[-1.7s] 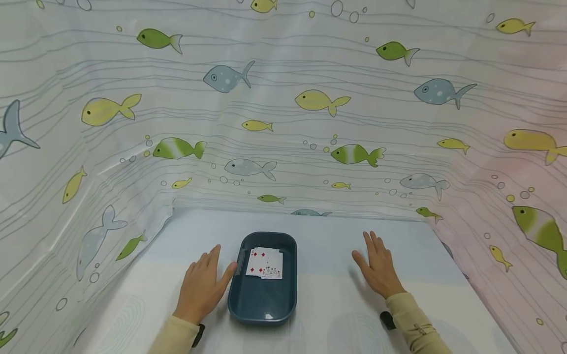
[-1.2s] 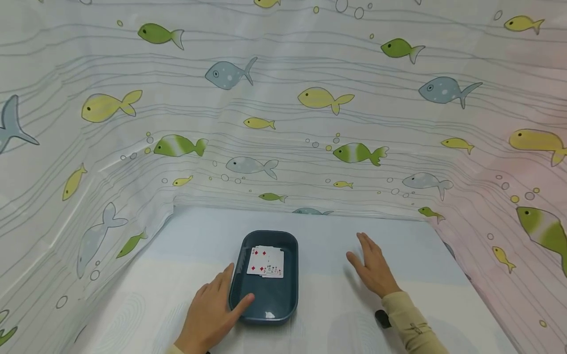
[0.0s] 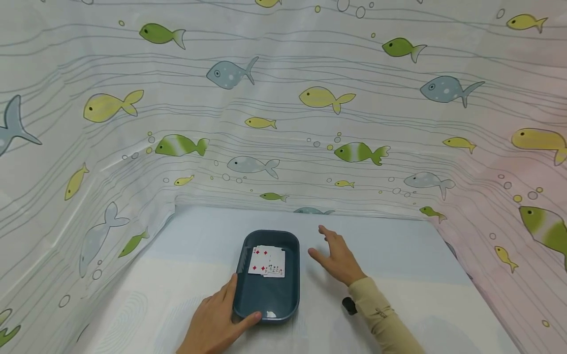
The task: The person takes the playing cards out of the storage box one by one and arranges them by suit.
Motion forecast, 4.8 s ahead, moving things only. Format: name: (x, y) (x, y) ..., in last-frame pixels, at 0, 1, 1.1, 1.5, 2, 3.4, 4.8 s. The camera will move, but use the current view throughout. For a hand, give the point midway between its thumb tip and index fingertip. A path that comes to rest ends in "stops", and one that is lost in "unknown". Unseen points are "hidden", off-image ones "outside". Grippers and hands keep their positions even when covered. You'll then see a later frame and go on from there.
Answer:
four of diamonds playing card: (260, 261) (260, 261) (260, 261) (260, 261) (261, 260) (262, 255) (308, 247)
right hand: (309, 239) (265, 237) (262, 239) (257, 251) (255, 256) (257, 254) (303, 250)

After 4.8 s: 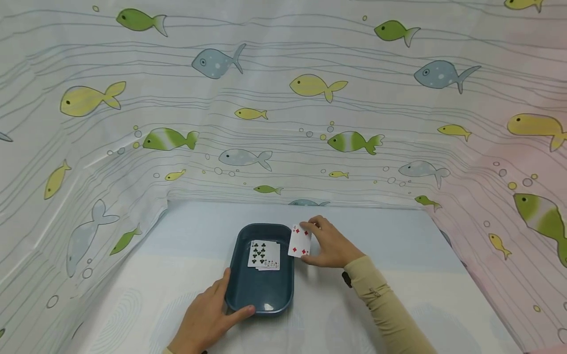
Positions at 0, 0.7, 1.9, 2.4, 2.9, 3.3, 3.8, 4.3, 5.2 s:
four of diamonds playing card: (300, 241) (314, 253) stops
right hand: (296, 243) (309, 254) (305, 243) (288, 234) (269, 233) (256, 237) (251, 249) stops

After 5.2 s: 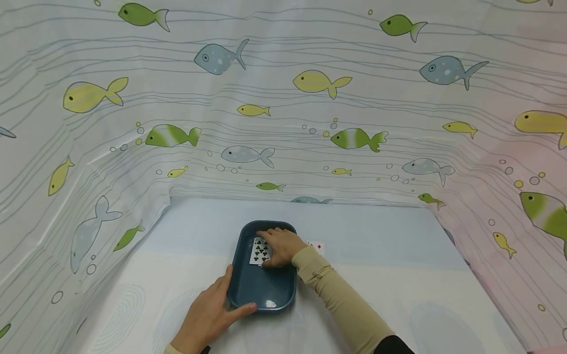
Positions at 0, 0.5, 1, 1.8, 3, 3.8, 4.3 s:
nine of clubs playing card: (260, 251) (261, 252) (261, 251) (263, 247) (287, 241) (320, 253) (335, 253)
right hand: (253, 249) (253, 250) (254, 250) (255, 247) (280, 242) (313, 253) (329, 255)

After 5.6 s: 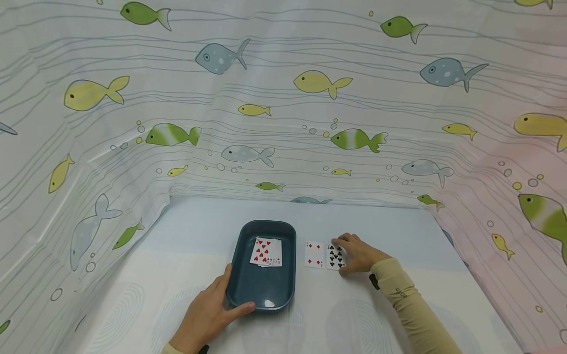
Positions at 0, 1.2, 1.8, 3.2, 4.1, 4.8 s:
right hand: (331, 257) (308, 233) (280, 225) (253, 249) stops

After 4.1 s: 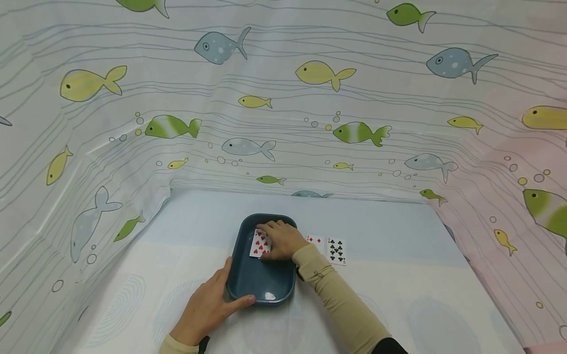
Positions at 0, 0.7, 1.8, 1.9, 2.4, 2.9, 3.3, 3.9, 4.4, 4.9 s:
nine of hearts playing card: (261, 244) (262, 243) (261, 243) (261, 244) (265, 243) (273, 239) (285, 235) (302, 235) (322, 237) (342, 245)
right hand: (253, 242) (254, 241) (253, 244) (254, 244) (257, 243) (266, 239) (278, 236) (295, 236) (315, 238) (335, 247)

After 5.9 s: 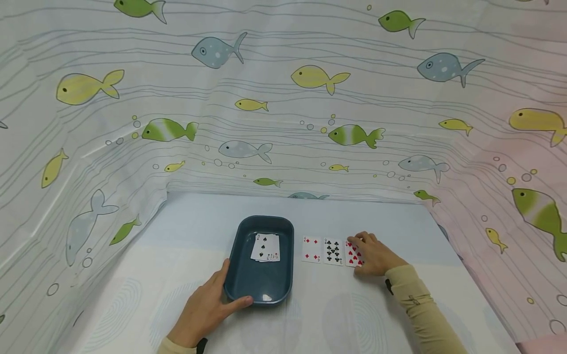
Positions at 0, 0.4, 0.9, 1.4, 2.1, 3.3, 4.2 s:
right hand: (348, 255) (349, 256) (343, 250) (329, 241) (310, 235) (280, 223) (257, 234)

